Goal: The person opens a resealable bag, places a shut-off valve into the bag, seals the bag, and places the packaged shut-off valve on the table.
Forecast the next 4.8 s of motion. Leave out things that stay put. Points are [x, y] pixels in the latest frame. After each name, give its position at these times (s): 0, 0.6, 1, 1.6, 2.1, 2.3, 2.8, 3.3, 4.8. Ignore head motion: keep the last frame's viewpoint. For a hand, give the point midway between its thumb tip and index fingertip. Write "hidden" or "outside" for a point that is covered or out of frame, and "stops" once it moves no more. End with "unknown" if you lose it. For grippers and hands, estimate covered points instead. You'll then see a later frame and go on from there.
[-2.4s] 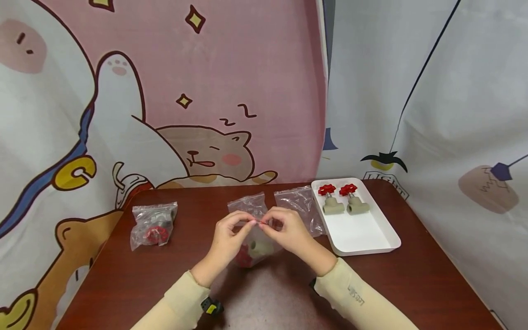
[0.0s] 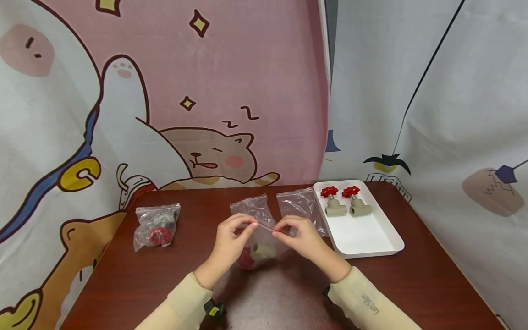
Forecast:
right hand: [279, 234] [280, 234] [283, 236] [286, 238] [288, 239] [290, 239] [292, 240] [295, 241] [298, 241]

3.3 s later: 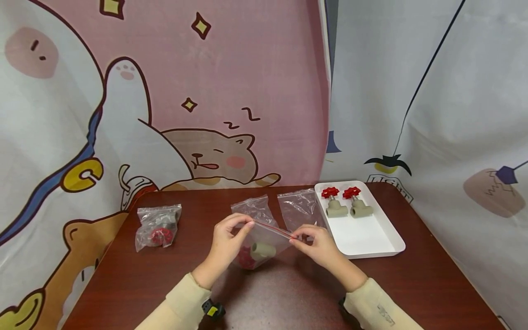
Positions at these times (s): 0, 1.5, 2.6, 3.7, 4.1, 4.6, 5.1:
clear resealable bag containing a red-handled valve: [261, 247] [262, 244] [266, 243] [227, 224] [215, 223] stops
left hand: [260, 223] [259, 224] [263, 238] [222, 215] [210, 213] stops
right hand: [296, 241] [299, 242] [306, 242] [396, 223] [407, 230] stops

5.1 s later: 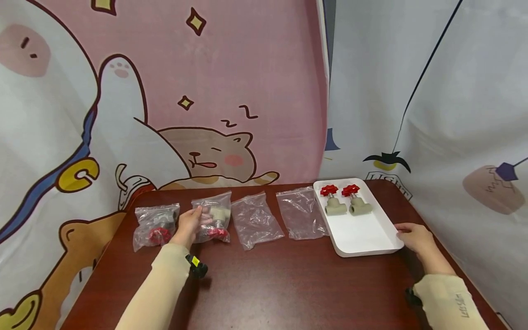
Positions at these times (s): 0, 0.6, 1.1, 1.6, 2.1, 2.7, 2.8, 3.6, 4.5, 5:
left hand: [209, 209] [206, 210] [199, 214] [208, 202] [238, 207] [244, 220] [245, 221] [242, 215] [248, 205] [246, 200]

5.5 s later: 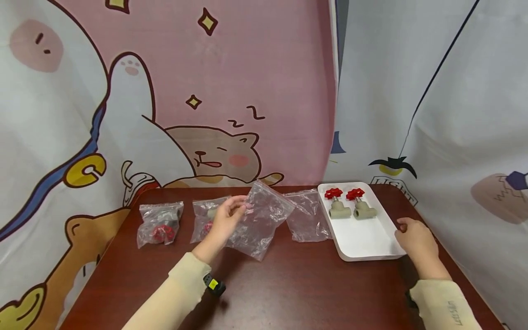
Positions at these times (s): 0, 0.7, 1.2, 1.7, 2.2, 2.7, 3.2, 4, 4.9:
clear resealable plastic bag: [259, 219] [262, 222] [261, 224] [260, 229] [260, 230] [260, 233] [259, 240] [262, 243] [262, 244]
left hand: [253, 202] [255, 206] [256, 208] [256, 211] [256, 210] [268, 218] [267, 220] [266, 226] [270, 222]

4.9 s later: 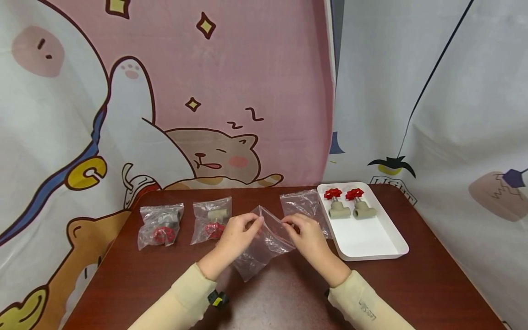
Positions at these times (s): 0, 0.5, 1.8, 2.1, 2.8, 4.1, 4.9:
left hand: [269, 222] [263, 212] [275, 222] [269, 217] [262, 215] [253, 218] [254, 220]
right hand: [288, 224] [287, 226] [276, 233] [282, 229] [318, 200] [348, 197] [344, 209]

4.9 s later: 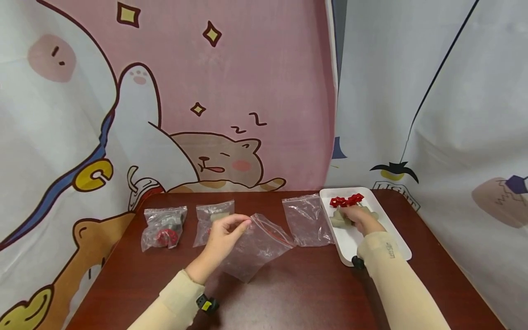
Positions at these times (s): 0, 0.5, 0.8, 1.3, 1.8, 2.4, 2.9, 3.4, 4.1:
clear resealable plastic bag: [257, 247] [255, 247] [256, 248] [255, 245] [255, 244] [257, 243] [259, 243] [260, 240] [261, 237]
beige shut-off valve with red handwheel: [340, 214] [341, 219] [343, 217] [340, 205] [333, 205] [325, 211] [316, 217] [306, 213] [293, 210]
left hand: [256, 222] [257, 223] [257, 223] [256, 221] [257, 221] [259, 220] [260, 219] [262, 215] [265, 214]
right hand: [346, 213] [344, 217] [346, 213] [344, 200] [339, 203] [332, 211] [327, 215] [317, 215] [302, 217]

